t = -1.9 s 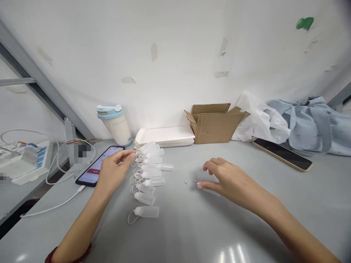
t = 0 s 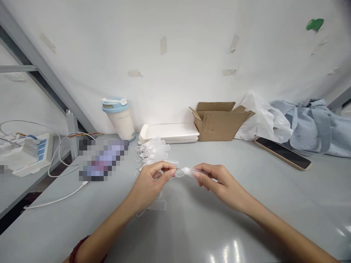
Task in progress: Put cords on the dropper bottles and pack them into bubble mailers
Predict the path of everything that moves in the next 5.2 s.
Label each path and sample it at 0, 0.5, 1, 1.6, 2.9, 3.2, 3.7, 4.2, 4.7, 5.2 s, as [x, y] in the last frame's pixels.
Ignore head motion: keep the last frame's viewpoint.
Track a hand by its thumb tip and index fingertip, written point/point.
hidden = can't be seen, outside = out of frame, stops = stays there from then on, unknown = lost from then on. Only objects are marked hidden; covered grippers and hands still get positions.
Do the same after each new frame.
translucent dropper bottle with cord: [191, 172] [191, 173] [191, 178] [190, 175] [187, 182] [162, 175] [154, 188] stops
white bubble mailer: [169, 130] [169, 130] [169, 130] [169, 130] [169, 130] [169, 130] [169, 130] [169, 130] [166, 130] [166, 147]
left hand: [175, 170]/[177, 176] [176, 171]/[178, 177] [176, 178]/[181, 185] [180, 179]/[182, 174] [175, 182]/[174, 190] [152, 168]/[150, 174] [142, 176]/[132, 188] [138, 152]/[130, 165] [137, 151]/[125, 164] [128, 141]/[135, 143]
right hand: [195, 173]/[193, 183] [194, 174]/[196, 186] [192, 177]/[196, 191] [194, 176]/[192, 184] [190, 185]/[184, 180] [192, 179]/[188, 175] [190, 175]/[188, 175] [192, 141]/[187, 142] [183, 135]/[183, 128] [204, 154]/[197, 157]

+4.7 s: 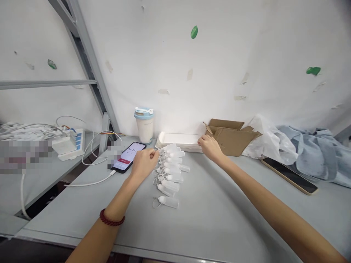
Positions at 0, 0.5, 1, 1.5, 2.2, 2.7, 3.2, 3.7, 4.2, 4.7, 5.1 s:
translucent dropper bottle with cord: [171, 186] [171, 186] hidden hidden [174, 186] [192, 176] [193, 179] [198, 179] hidden hidden hidden
translucent dropper bottle with cord: [166, 191] [166, 191] [166, 191] [166, 191] [166, 191] [166, 191] [166, 191] [173, 191] [179, 190] [187, 175] [187, 174]
white bubble mailer: [182, 139] [185, 153] [215, 189] [213, 184] [224, 180] [225, 180] [225, 181] [228, 184] [229, 186] [230, 178] [228, 180]
left hand: [160, 152]/[151, 161] [157, 143]/[161, 146] [194, 184]/[200, 181] [193, 176]/[191, 171] [178, 188]/[176, 187] [188, 172]/[192, 173] [190, 180]/[187, 179] [192, 181]/[199, 184] [174, 196]/[167, 201] [177, 168]/[175, 174] [184, 171]/[182, 176]
right hand: [196, 145]/[196, 139] [217, 163]/[210, 165] [204, 207]/[191, 174] [209, 193]/[198, 182] [215, 189]/[204, 170] [215, 189]/[205, 168] [215, 188]/[206, 168] [214, 188]/[203, 170] [214, 194]/[204, 170] [224, 184]/[211, 165] [223, 188]/[208, 168]

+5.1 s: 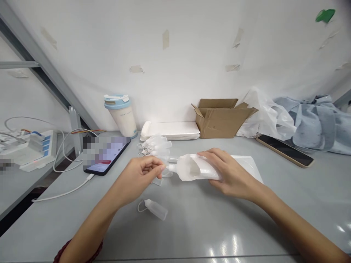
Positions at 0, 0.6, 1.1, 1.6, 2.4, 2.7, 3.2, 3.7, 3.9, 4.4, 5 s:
translucent dropper bottle with cord: [173, 168] [183, 182] hidden hidden hidden hidden hidden hidden hidden hidden hidden
translucent dropper bottle with cord: [157, 210] [157, 210] [166, 200] [182, 167] hidden hidden hidden hidden hidden hidden hidden
white bubble mailer: [219, 169] [217, 179] [225, 164] [218, 172] [223, 183] [218, 179] [215, 191] [204, 180] [204, 179] [208, 171] [206, 172]
left hand: [167, 166]/[166, 173] [182, 180]/[180, 186] [166, 206]/[171, 201] [174, 169]/[177, 160] [180, 185]/[181, 196] [175, 173]/[171, 164] [191, 193]/[176, 198] [185, 175]/[180, 191] [186, 175]/[182, 195] [189, 177]/[182, 195] [187, 174]/[178, 192]
right hand: [215, 177]/[197, 158] [206, 186]/[190, 168] [215, 169]/[203, 150] [213, 180]/[196, 158] [208, 188]/[188, 173] [211, 187]/[192, 170] [202, 196]/[183, 184] [202, 181]/[190, 173] [200, 179]/[189, 171] [206, 171]/[196, 167] [204, 174]/[195, 169]

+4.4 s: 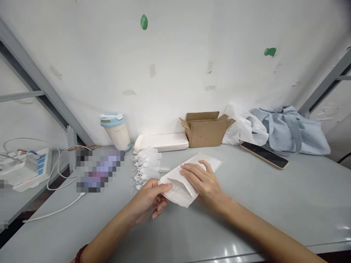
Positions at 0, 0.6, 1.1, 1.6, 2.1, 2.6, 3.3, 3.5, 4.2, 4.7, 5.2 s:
white bubble mailer: [190, 178] [189, 179] [199, 174] [202, 176] [217, 168] [206, 157] [205, 156] [205, 155] [201, 154] stops
white bubble mailer: [161, 140] [161, 140] [161, 140] [161, 140] [161, 140] [161, 140] [161, 140] [165, 141] [186, 141] [199, 173] [201, 176]
left hand: [174, 184]/[168, 201] [172, 181]/[165, 198] [176, 197]/[180, 187] [174, 191]/[182, 191] [198, 174]/[190, 182] [190, 161]/[190, 165] [172, 143]/[172, 139] [176, 145]/[175, 140] [169, 144]/[166, 139] [171, 174]/[173, 177] [170, 168]/[168, 183]
right hand: [189, 177]/[180, 174] [187, 181]/[179, 176] [186, 183]/[181, 185] [187, 185]/[190, 185] [194, 170]/[204, 169] [212, 163]/[203, 161] unknown

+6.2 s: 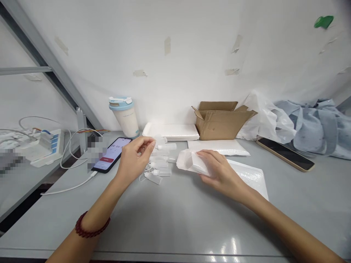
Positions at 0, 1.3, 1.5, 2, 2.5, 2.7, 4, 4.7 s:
translucent dropper bottle with cord: hidden [159, 142] [159, 142] [159, 142] [159, 142] [159, 142] [181, 157] hidden
left hand: [154, 143]/[156, 145] [145, 144]/[146, 145] [145, 144]/[146, 144] [149, 148]/[149, 150] [151, 150]/[151, 152] [150, 150]/[151, 153] [172, 160]/[174, 165] [145, 145]/[144, 143]

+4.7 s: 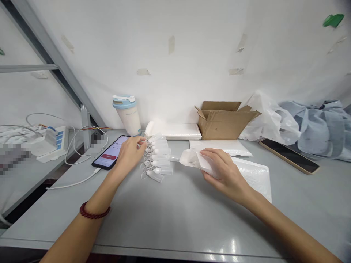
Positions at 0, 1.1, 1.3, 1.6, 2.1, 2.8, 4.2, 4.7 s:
translucent dropper bottle with cord: [159, 141] [176, 153] [181, 161] [187, 165] [189, 166] hidden hidden hidden
white bubble mailer: [226, 172] [227, 174] [227, 174] [227, 174] [227, 177] [220, 179] [208, 182] [209, 180]
left hand: [147, 143]/[146, 142] [164, 149]/[165, 152] [169, 155]/[170, 159] [179, 167]/[183, 169] [183, 166]/[189, 167] [190, 176]/[186, 181] [189, 179]/[179, 183] unknown
right hand: [206, 170]/[198, 154] [206, 173]/[198, 157] [205, 173]/[197, 157] [205, 174]/[196, 158] [206, 176]/[195, 159] [206, 184]/[194, 166] [203, 183]/[185, 170] [208, 182]/[189, 166]

